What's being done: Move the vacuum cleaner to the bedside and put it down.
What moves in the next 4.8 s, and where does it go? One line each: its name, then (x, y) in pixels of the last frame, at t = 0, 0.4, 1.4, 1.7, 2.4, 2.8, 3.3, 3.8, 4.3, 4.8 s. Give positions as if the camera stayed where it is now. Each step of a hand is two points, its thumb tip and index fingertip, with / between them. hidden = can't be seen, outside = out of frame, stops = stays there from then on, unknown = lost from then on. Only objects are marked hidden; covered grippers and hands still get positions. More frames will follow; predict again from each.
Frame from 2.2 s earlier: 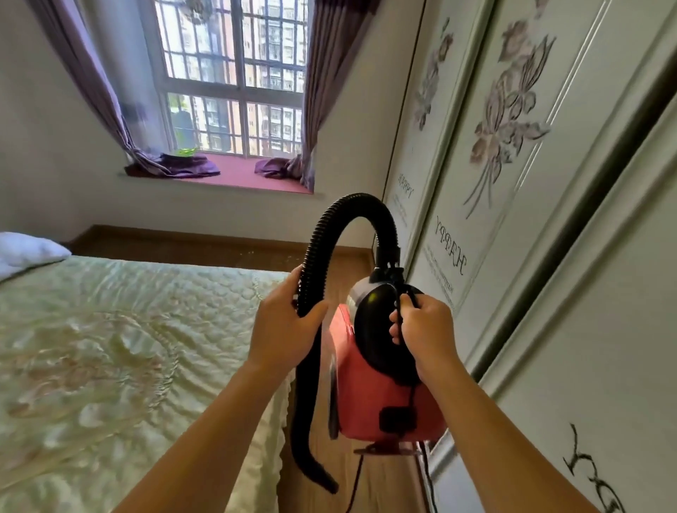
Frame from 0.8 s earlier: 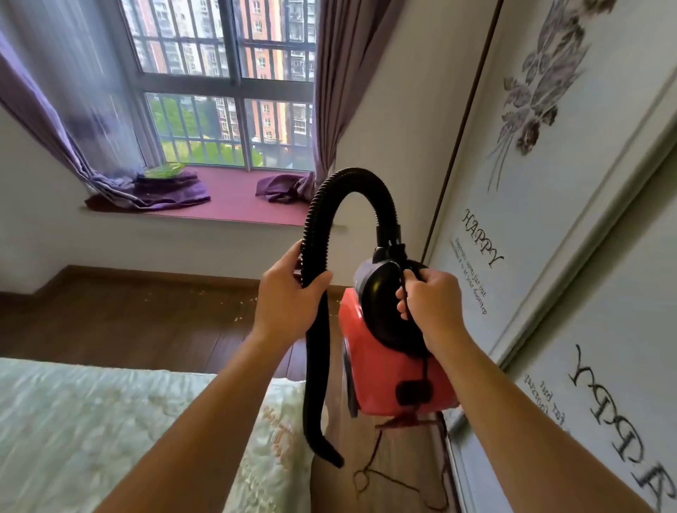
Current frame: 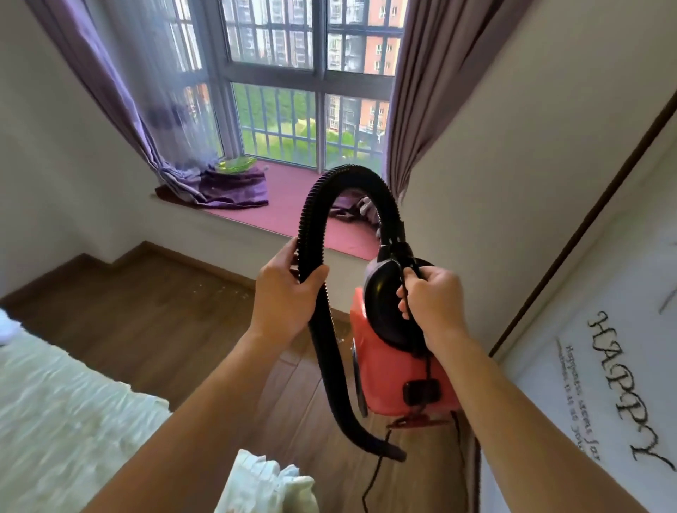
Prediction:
red and black vacuum cleaner: (400, 344) (342, 266) (199, 189) (145, 184) (61, 162) (11, 155) outside outside outside outside
black ribbed vacuum hose: (313, 283) (278, 224) (134, 175) (76, 169) outside outside outside outside outside outside
black power plug with cord: (402, 252) (337, 203) (167, 149) (110, 146) (24, 129) outside outside outside outside outside
left hand: (326, 266)/(319, 249) (287, 203)/(275, 186) (134, 165)/(121, 157) (75, 159)/(63, 153) outside outside outside outside outside outside
right hand: (409, 272)/(397, 280) (345, 215)/(338, 223) (177, 156)/(177, 162) (122, 151)/(120, 157) (38, 134)/(35, 139) outside outside outside outside outside

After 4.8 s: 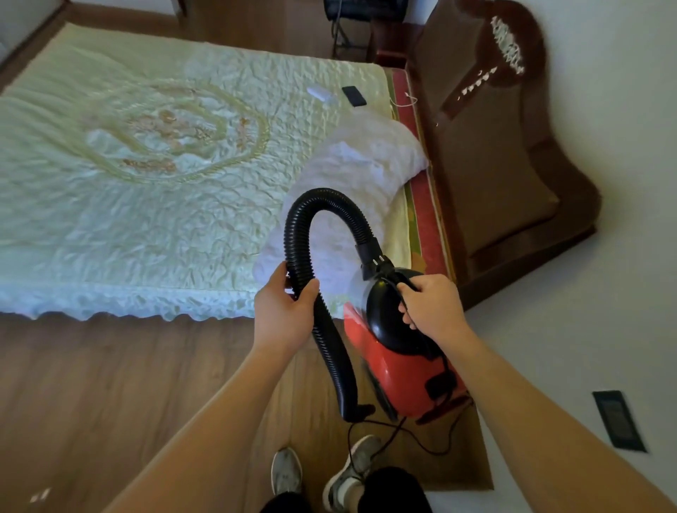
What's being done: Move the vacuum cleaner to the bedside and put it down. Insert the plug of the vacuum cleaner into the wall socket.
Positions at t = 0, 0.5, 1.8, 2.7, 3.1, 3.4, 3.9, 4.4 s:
red and black vacuum cleaner: (404, 344) (405, 335) (371, 352) (366, 347) stops
black ribbed vacuum hose: (301, 283) (336, 296) (324, 356) (326, 364) (333, 363) (334, 366) stops
black power plug with cord: (387, 271) (375, 286) (346, 339) (347, 337) (352, 334) (353, 333) (351, 330) (360, 324)
left hand: (312, 279)/(309, 272) (327, 301)/(327, 305) (317, 356)/(314, 357) (321, 366)/(315, 363) (328, 367)/(321, 360) (329, 370)/(321, 364) stops
right hand: (402, 286)/(401, 306) (388, 293)/(397, 306) (354, 339)/(362, 343) (356, 336)/(360, 341) (360, 334)/(364, 337) (361, 333)/(352, 329) (360, 331)/(357, 328) (369, 328)/(366, 325)

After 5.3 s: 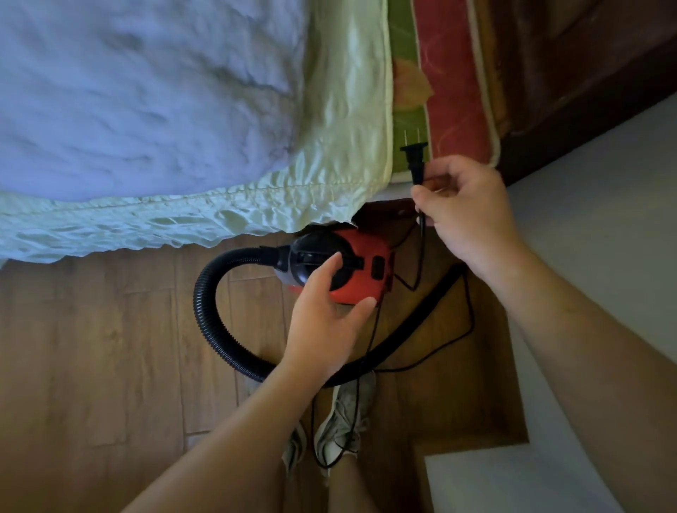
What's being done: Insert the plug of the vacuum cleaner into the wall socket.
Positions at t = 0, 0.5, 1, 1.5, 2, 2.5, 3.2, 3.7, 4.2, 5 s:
black power plug with cord: (415, 155) (504, 140) (579, 186) outside outside outside outside outside outside outside
left hand: (370, 297)/(337, 250) (448, 279)/(455, 261) (460, 288)/(487, 285) (542, 357)/(557, 353) outside outside outside outside outside outside
right hand: (411, 185)/(413, 173) (478, 174)/(486, 166) (540, 210)/(548, 202) outside outside outside outside outside outside outside

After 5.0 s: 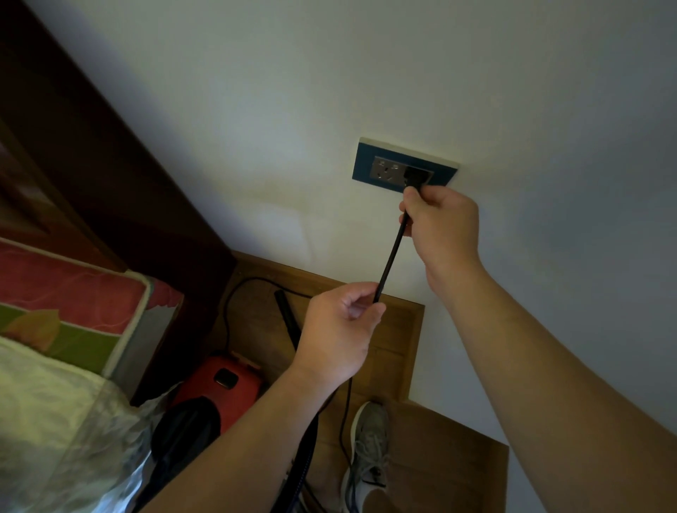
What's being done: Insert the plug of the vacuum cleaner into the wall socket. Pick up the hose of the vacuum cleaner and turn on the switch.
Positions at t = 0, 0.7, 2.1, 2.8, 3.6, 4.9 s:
black ribbed vacuum hose: (293, 487) (293, 487) (293, 487) (293, 487) (293, 487) outside
left hand: (381, 303)/(377, 280) (377, 321)/(380, 284) unknown
right hand: (411, 189)/(401, 190) (412, 213)/(417, 178) unknown

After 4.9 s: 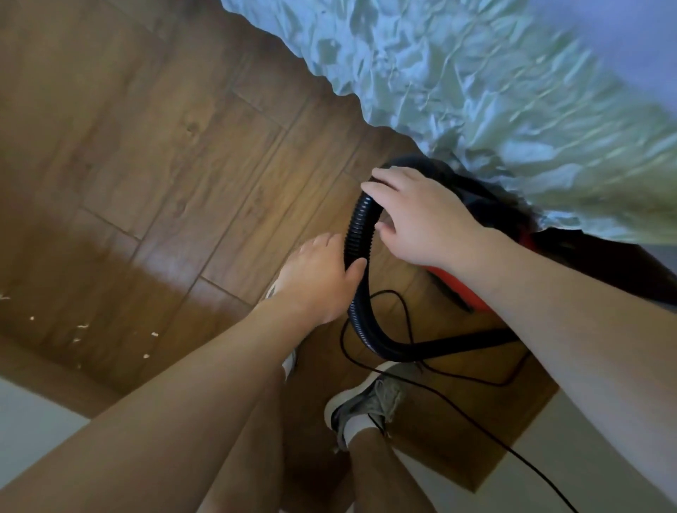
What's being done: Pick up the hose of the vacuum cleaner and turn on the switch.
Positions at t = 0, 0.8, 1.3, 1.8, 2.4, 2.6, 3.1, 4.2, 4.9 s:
black ribbed vacuum hose: (358, 286) (345, 260) (308, 233) (266, 240) (232, 212) (228, 205) (190, 171) (110, 88) (128, 215)
left hand: (363, 256)/(347, 248) (366, 263)/(351, 244) (333, 231)/(326, 219) (284, 263)/(271, 223) (258, 239)/(248, 201) (249, 242)/(243, 206) (229, 196)/(226, 164) (150, 125)/(128, 148) (63, 153)/(80, 188)
right hand: (379, 221)/(366, 181) (388, 192)/(369, 156) (342, 224)/(315, 184) (317, 187)/(299, 144) (281, 180)/(257, 147) (282, 163)/(256, 121) (226, 170)/(208, 135) (199, 112)/(203, 74) (218, 234)/(204, 194)

